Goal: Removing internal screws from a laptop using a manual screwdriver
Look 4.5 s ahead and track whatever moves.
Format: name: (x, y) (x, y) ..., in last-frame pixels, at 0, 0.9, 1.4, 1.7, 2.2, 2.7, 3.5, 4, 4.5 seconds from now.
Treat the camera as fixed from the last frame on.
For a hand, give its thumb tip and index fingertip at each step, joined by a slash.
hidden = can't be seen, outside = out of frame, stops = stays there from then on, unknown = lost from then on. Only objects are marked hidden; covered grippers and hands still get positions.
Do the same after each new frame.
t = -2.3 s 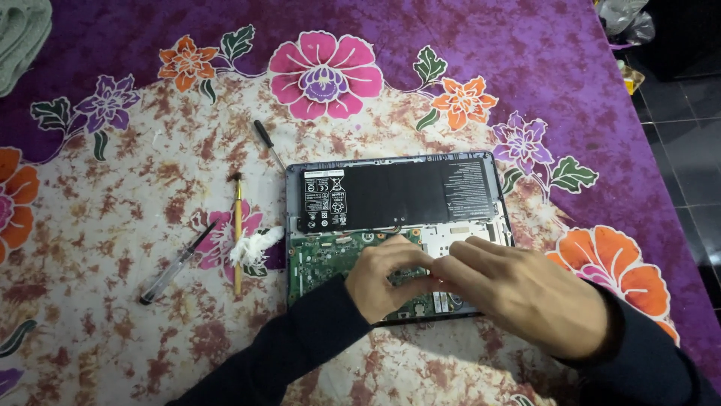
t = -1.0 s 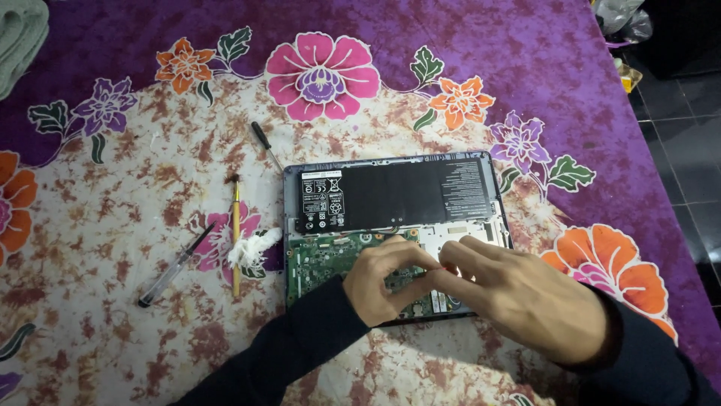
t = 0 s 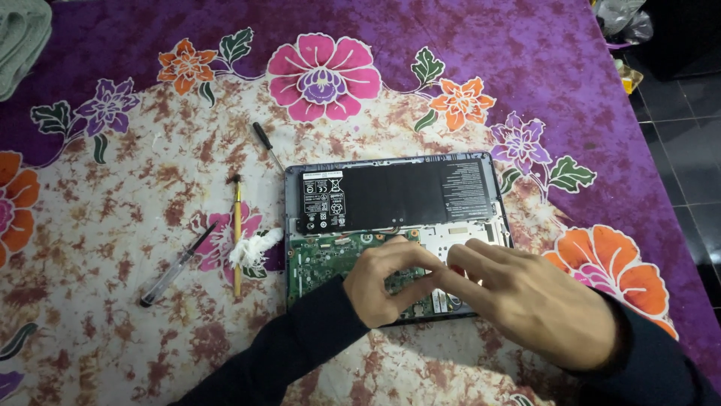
red-handled screwdriver: (455, 270) (453, 268) (451, 268) (470, 260) (466, 260) (474, 253) (563, 295) (561, 295) (553, 294)
left hand: (440, 280)/(445, 275) (428, 283)/(446, 273) (414, 268)/(439, 253) (431, 265)/(431, 250) (429, 259)/(426, 233) (427, 257)/(427, 229) (432, 260)/(431, 253) stops
right hand: (465, 288)/(438, 276) (465, 289)/(425, 269) (468, 280)/(455, 273) (487, 274)/(478, 259) (482, 263)/(475, 264) (488, 258)/(482, 257) (571, 305)/(570, 299) (566, 307)/(570, 300) (585, 310)/(558, 298)

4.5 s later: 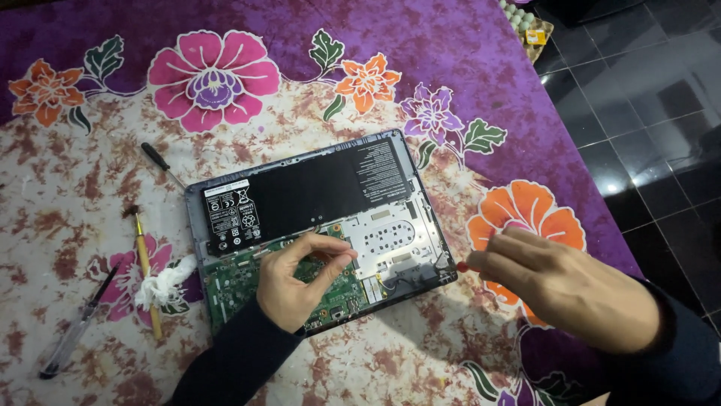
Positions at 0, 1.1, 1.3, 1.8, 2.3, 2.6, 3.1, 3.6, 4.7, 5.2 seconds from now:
red-handled screwdriver: (466, 266) (466, 263) (466, 262) (464, 261) (461, 261) (463, 262) (465, 262) hidden (475, 252) (465, 259)
left hand: (350, 257)/(348, 250) (464, 276)/(462, 254) (463, 273)/(467, 262) (464, 269)/(464, 255) (463, 271)/(462, 256) (461, 268)/(462, 250) (465, 270)/(463, 253) (463, 268)/(465, 252) (465, 264)/(464, 254) (468, 270)/(462, 259)
right hand: (496, 276)/(471, 269) (483, 282)/(454, 277) (496, 283)/(459, 279) (483, 280)/(450, 263) (481, 278)/(457, 258) (481, 276)/(450, 257) (479, 282)/(454, 259) (495, 277)/(446, 251) (483, 280)/(454, 267) (478, 274)/(454, 254)

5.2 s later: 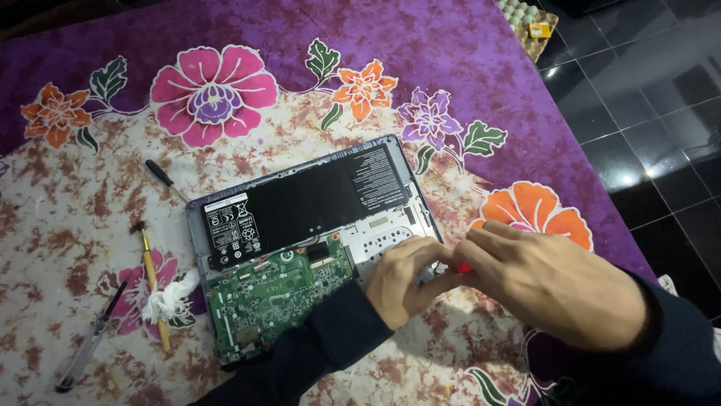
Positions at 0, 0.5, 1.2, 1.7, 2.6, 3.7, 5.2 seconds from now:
right hand: (476, 282)/(451, 262) (485, 281)/(465, 271) (486, 279)/(452, 258) (482, 285)/(444, 257) (484, 295)/(459, 269) (492, 279)/(454, 260) (494, 279)/(457, 260)

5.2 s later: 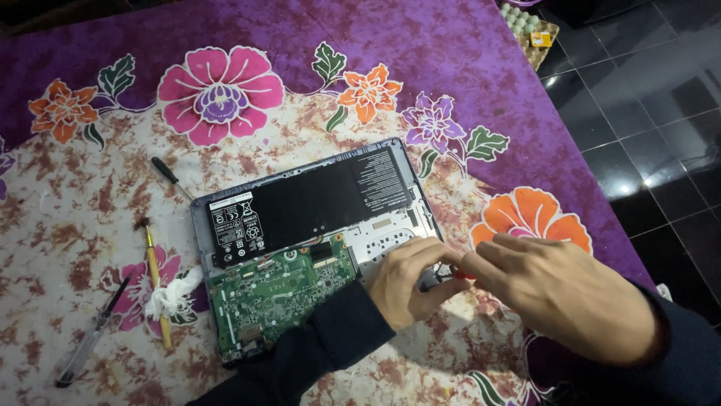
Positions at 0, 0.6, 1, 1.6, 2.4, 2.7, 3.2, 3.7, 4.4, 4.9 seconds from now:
red-handled screwdriver: (463, 275) hidden hidden (484, 263) (504, 259) (479, 267) (481, 264) (493, 279) (480, 282) (470, 280)
left hand: (471, 280)/(464, 266) (468, 281)/(461, 266) (469, 281)/(464, 269) (451, 260)/(454, 241) (446, 271)/(444, 257) (443, 276)/(442, 278) (431, 273)/(438, 272) stops
right hand: (497, 281)/(461, 261) (512, 282)/(446, 253) (493, 283)/(444, 254) (494, 281)/(505, 269) (513, 274)/(520, 257) (472, 281)/(499, 275) (475, 276)/(503, 271) (501, 290)/(504, 277) (488, 293)/(495, 286) (501, 288)/(474, 283)

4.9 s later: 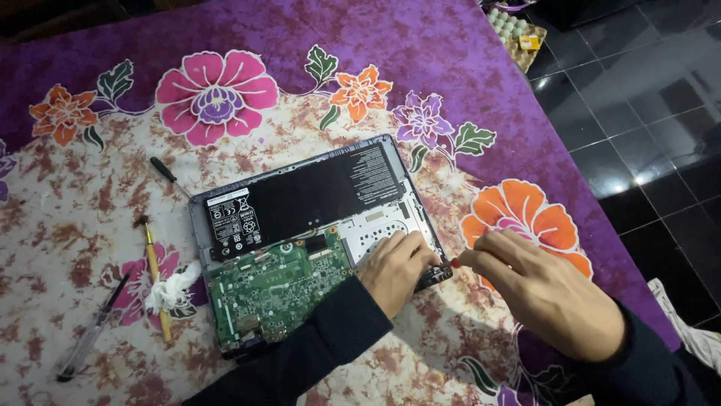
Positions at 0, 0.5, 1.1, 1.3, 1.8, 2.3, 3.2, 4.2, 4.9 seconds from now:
red-handled screwdriver: (458, 263) (471, 261) (483, 242) (468, 240) (478, 244) (480, 245) (458, 250) (463, 235) (456, 243)
left hand: (426, 258)/(432, 264) (425, 262)/(430, 263) (426, 245)/(425, 249) (430, 243)/(435, 241) (421, 241)/(433, 232) (425, 258)/(429, 249) (428, 254)/(444, 236) (455, 249)/(463, 236) (462, 250)/(463, 234)
right hand: (488, 269)/(462, 266) (484, 270)/(474, 261) (501, 247)/(492, 237) (482, 248)/(478, 238) (490, 249)/(484, 238) (492, 251)/(490, 241) (487, 262)/(455, 250) (481, 251)/(461, 255) (480, 250)/(476, 246)

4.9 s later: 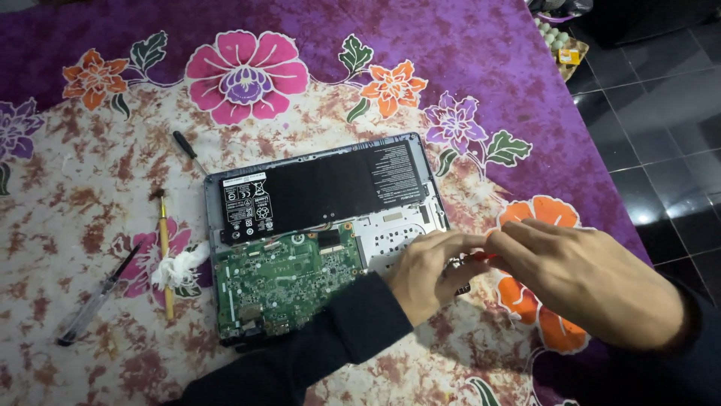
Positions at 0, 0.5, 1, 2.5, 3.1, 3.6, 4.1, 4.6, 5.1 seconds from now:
red-handled screwdriver: (482, 256) (492, 248) hidden (497, 255) (494, 255) (487, 258) (493, 242) (498, 243) (505, 244)
right hand: (508, 267)/(504, 262) (518, 283)/(493, 278) (500, 282)/(490, 271) (501, 276)/(499, 263) (512, 270)/(497, 253) (522, 268)/(485, 238) (518, 274)/(478, 242) (519, 272)/(485, 256) (517, 270)/(478, 250)

